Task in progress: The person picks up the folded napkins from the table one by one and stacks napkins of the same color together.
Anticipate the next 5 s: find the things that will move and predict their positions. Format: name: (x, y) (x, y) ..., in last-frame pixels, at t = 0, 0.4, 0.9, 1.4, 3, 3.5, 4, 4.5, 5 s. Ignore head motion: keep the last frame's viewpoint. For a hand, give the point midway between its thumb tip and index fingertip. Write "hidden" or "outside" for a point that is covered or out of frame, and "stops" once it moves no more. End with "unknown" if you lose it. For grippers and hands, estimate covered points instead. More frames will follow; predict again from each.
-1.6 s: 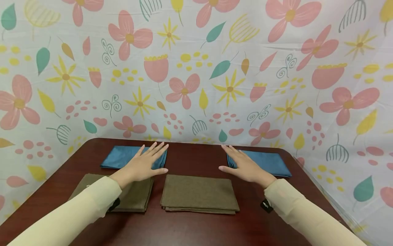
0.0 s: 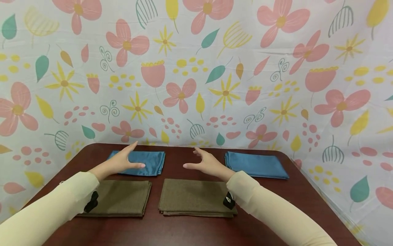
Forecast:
blue satin napkin: (133, 163) (133, 163) (133, 163) (133, 163) (132, 164) (134, 165) (137, 159) (142, 154) (149, 150)
left hand: (148, 153) (142, 150) (127, 150) (116, 153) unknown
right hand: (196, 154) (190, 150) (181, 149) (175, 153) (164, 156) (168, 158) (171, 153) (178, 148) (183, 144)

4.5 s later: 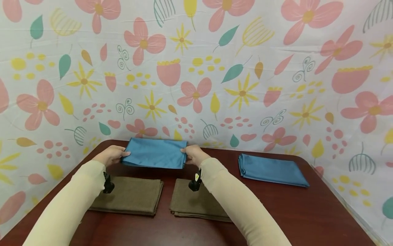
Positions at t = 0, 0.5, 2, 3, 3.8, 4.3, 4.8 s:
blue satin napkin: (155, 153) (162, 150) (175, 146) (190, 144) (205, 145) (215, 145) (222, 146)
left hand: (136, 152) (143, 148) (153, 143) (168, 140) (182, 142) (193, 141) (200, 142)
right hand: (190, 149) (196, 145) (214, 142) (231, 138) (245, 139) (254, 141) (258, 142)

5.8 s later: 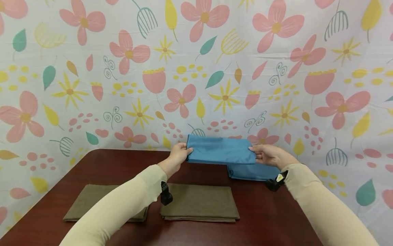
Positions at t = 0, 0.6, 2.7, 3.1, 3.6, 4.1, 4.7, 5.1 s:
blue satin napkin: (221, 150) (238, 151) (256, 166) stops
left hand: (199, 147) (216, 149) (234, 165) (233, 166) (234, 167) (232, 168) (226, 165) (222, 162)
right hand: (258, 146) (272, 148) (291, 166) (292, 166) (292, 165) (292, 161) (280, 160) (271, 160)

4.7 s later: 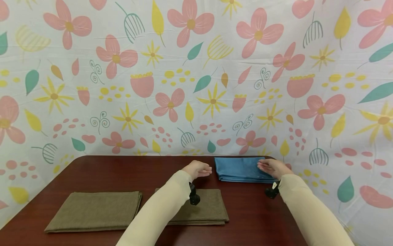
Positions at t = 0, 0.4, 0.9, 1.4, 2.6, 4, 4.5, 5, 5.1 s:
left hand: (216, 167) (211, 165) (199, 161) (196, 162) (169, 178) (160, 199) (162, 200) (165, 198) (165, 198)
right hand: (268, 161) (258, 161) (247, 159) (236, 159) (225, 175) (228, 195) stops

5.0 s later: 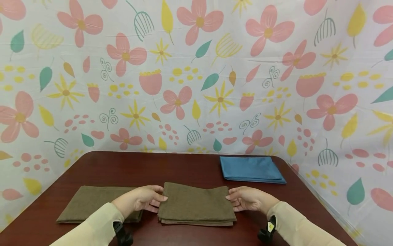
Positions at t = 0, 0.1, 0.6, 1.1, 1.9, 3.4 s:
olive brown napkin: (197, 204) (197, 204) (197, 196) (194, 191) (181, 187) (152, 180)
left hand: (172, 195) (172, 195) (169, 191) (167, 185) (153, 181) (124, 175)
right hand: (233, 194) (233, 194) (235, 188) (234, 185) (220, 181) (196, 174)

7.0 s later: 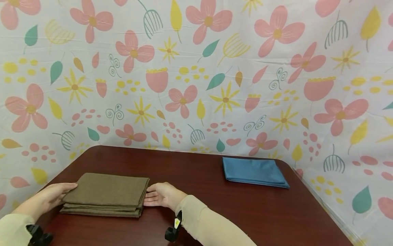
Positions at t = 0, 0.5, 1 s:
right hand: (153, 190) (156, 192) (167, 183)

